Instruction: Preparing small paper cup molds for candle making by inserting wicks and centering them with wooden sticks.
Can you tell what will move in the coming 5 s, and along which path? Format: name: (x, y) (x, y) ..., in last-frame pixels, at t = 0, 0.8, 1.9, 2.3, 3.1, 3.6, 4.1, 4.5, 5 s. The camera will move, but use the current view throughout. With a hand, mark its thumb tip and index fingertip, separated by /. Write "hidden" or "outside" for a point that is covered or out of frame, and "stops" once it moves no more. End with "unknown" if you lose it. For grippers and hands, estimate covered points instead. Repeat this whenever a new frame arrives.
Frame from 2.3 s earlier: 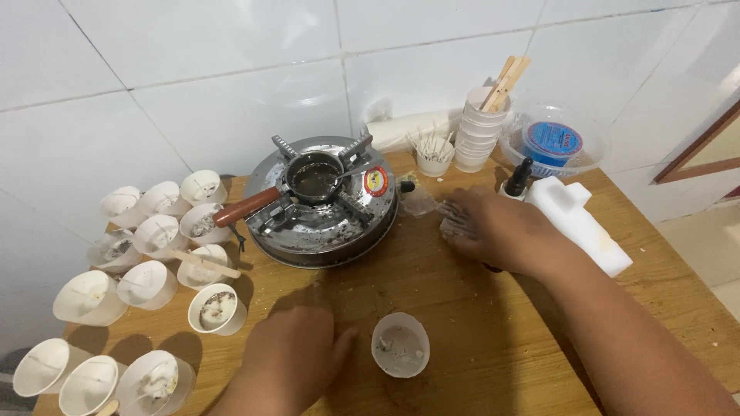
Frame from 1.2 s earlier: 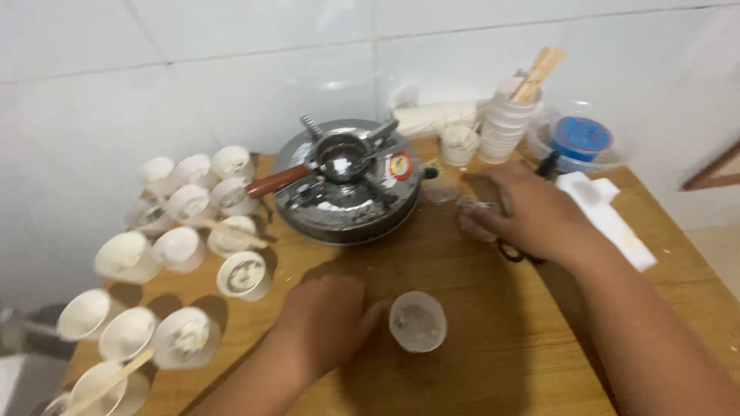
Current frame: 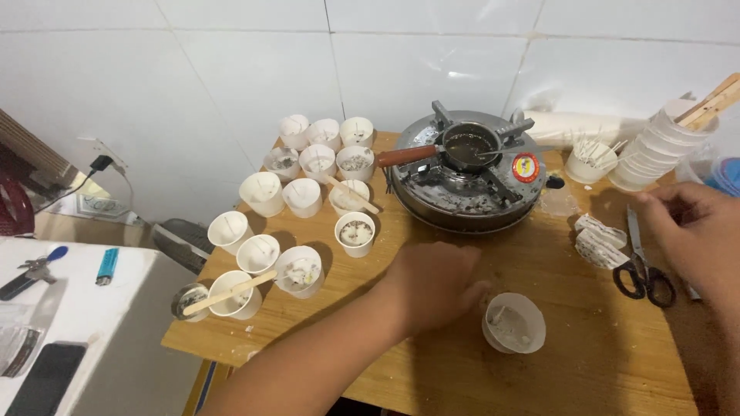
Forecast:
dark dropper bottle with white tape roll around its base: (702, 207) (702, 207) (626, 205) (549, 249) (525, 252) (547, 265) (564, 293) (530, 250) (519, 268)
left hand: (487, 283)/(463, 277) (477, 295)/(485, 274) (503, 272)/(504, 227) (519, 268)/(520, 227) (500, 265)/(501, 239) (527, 291)/(526, 248) (526, 302)/(545, 252) (525, 282)/(525, 238) (521, 284)/(520, 244)
right hand: (646, 193)/(643, 203) (736, 301)/outside (678, 203)/(691, 200) (602, 260)/(615, 242) (543, 266)/(550, 240) (567, 262)/(562, 242) (593, 272)/(551, 260) (558, 275)/(558, 253) (542, 281)/(555, 272)

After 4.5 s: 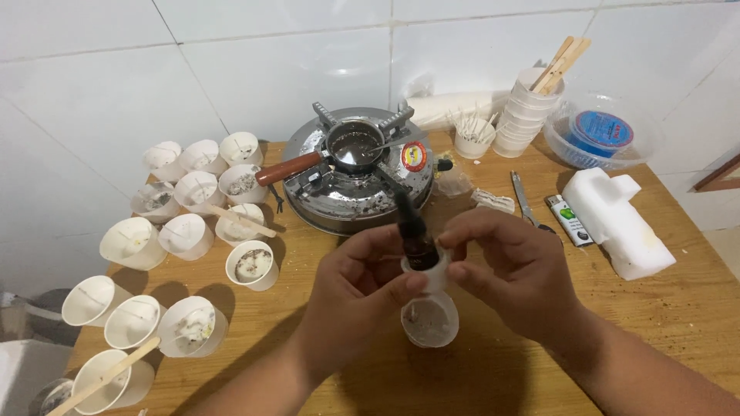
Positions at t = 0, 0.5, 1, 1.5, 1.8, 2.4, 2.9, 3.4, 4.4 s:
dark dropper bottle with white tape roll around its base: (420, 247) (412, 270) (421, 278) (414, 280) (419, 308) (433, 311) (412, 321) (409, 317) (427, 328)
left hand: (420, 283)/(416, 234) (418, 285)/(408, 244) (419, 285)/(410, 250) (438, 308)/(417, 251) (414, 295)/(408, 272) (420, 303)/(423, 283) (428, 308)/(399, 276) (430, 307)/(401, 274) (423, 315)/(417, 292)
right hand: (450, 267)/(447, 243) (438, 276)/(446, 265) (444, 272)/(450, 269) (452, 277)/(457, 273) (457, 291)/(461, 272) (447, 265)/(442, 275) (444, 272)/(443, 283) (439, 274)/(441, 271) (436, 278)/(441, 278)

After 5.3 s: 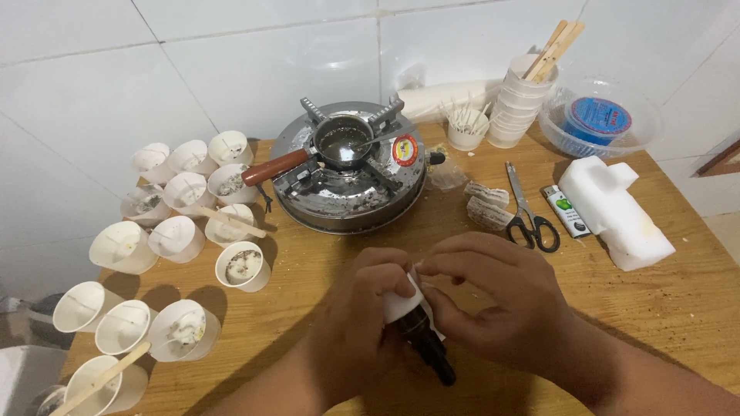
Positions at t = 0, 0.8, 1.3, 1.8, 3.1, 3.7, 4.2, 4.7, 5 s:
dark dropper bottle with white tape roll around its base: (415, 322) (419, 330) (416, 329) (405, 312) (506, 181) (536, 156) stops
candle wick with metal tab: hidden hidden hidden hidden hidden hidden (403, 309) (406, 302) (393, 262)
small piece of clear adhesive tape: hidden hidden (428, 269) (447, 241) hidden hidden hidden hidden (436, 243)
left hand: (407, 309)/(403, 286) (409, 318)/(414, 295) (402, 306)/(410, 295) (401, 297)/(399, 271) (421, 293)/(383, 210) (428, 318)/(416, 257) (418, 329)/(424, 296) (421, 305)/(413, 306) (389, 249)/(391, 261)
right hand: (427, 281)/(420, 269) (433, 279)/(434, 286) (443, 260)/(446, 267) (471, 224)/(479, 234) (723, 172)/(573, 153) (569, 115)/(555, 116) (557, 120)/(557, 113) (479, 193)/(477, 183) (444, 241)/(440, 235)

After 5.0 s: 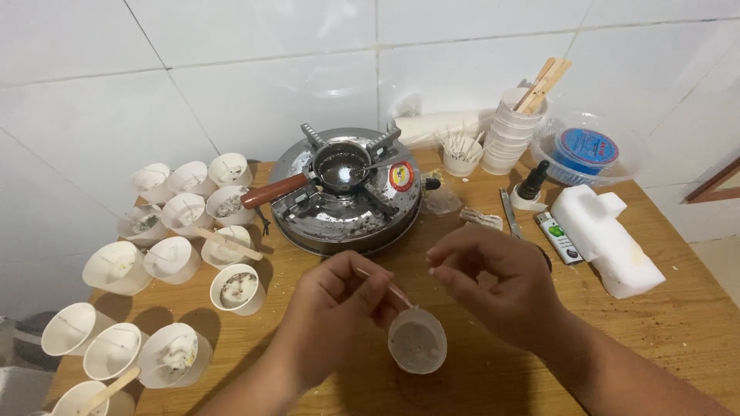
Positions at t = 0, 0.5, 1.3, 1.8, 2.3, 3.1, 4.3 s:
small piece of clear adhesive tape: (431, 270) (412, 291) (413, 296) (411, 297) (408, 298) (412, 302) hidden
left hand: (386, 276)/(387, 288) (381, 275)/(375, 281) (397, 292)/(361, 295) (401, 302)/(360, 297) (398, 293)/(360, 291) (402, 299)/(365, 292) (401, 299)/(378, 260)
right hand: (439, 269)/(436, 263) (426, 297)/(421, 287) (424, 297)/(419, 290) (418, 305)/(416, 292) (418, 304)/(412, 292) (423, 304)/(413, 292) (414, 300)/(413, 287)

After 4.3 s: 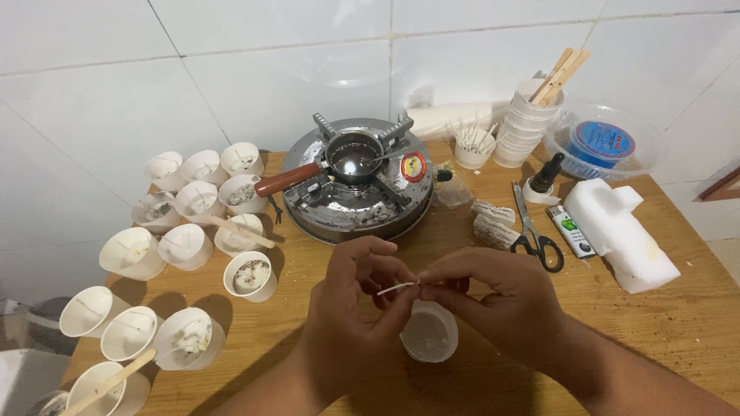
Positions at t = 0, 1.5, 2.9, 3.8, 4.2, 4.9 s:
small white paper cup: (429, 332) (418, 296) (416, 294) (427, 286) (418, 277) (418, 290)
candle wick with metal tab: (398, 287) (462, 292) (437, 302) (437, 296) (408, 284) (413, 311)
left hand: (414, 290)/(391, 251) (424, 320)/(419, 266) (432, 322)/(424, 263) (445, 323)/(429, 255) (415, 306)/(417, 242) (405, 287)/(406, 249)
right hand: (427, 291)/(426, 278) (433, 288)/(435, 280) (423, 282)/(421, 277) (433, 273)/(428, 272) (436, 270)/(432, 225) (423, 284)/(411, 253)

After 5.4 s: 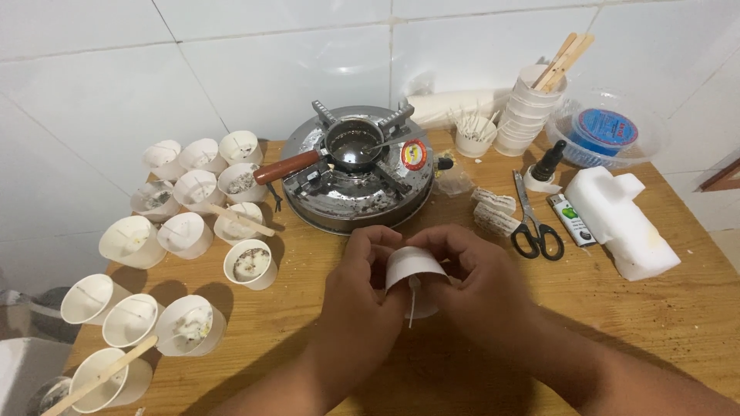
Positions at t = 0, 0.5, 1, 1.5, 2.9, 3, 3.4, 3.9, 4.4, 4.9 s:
small white paper cup: (415, 278) (416, 277) (415, 268) (413, 272) (411, 269) (412, 269) (413, 276) (421, 258) (411, 266) (411, 274)
candle wick with metal tab: (413, 303) (416, 306) (414, 292) (412, 294) (414, 296) (417, 298) (415, 306) (423, 281) (410, 288) (418, 300)
left hand: (406, 279)/(400, 245) (405, 281)/(396, 253) (406, 270)/(397, 244) (402, 269)/(395, 248) (404, 276)/(395, 252) (402, 280)/(394, 253) (398, 289)/(393, 267) (407, 267)/(397, 245) (399, 271)/(392, 246) (402, 280)/(389, 262)
right hand: (420, 285)/(410, 248) (420, 286)/(412, 253) (424, 272)/(416, 240) (418, 268)/(412, 241) (423, 276)/(409, 235) (419, 279)/(409, 239) (418, 286)/(412, 252) (423, 256)/(421, 236) (422, 267)/(409, 233) (415, 283)/(413, 253)

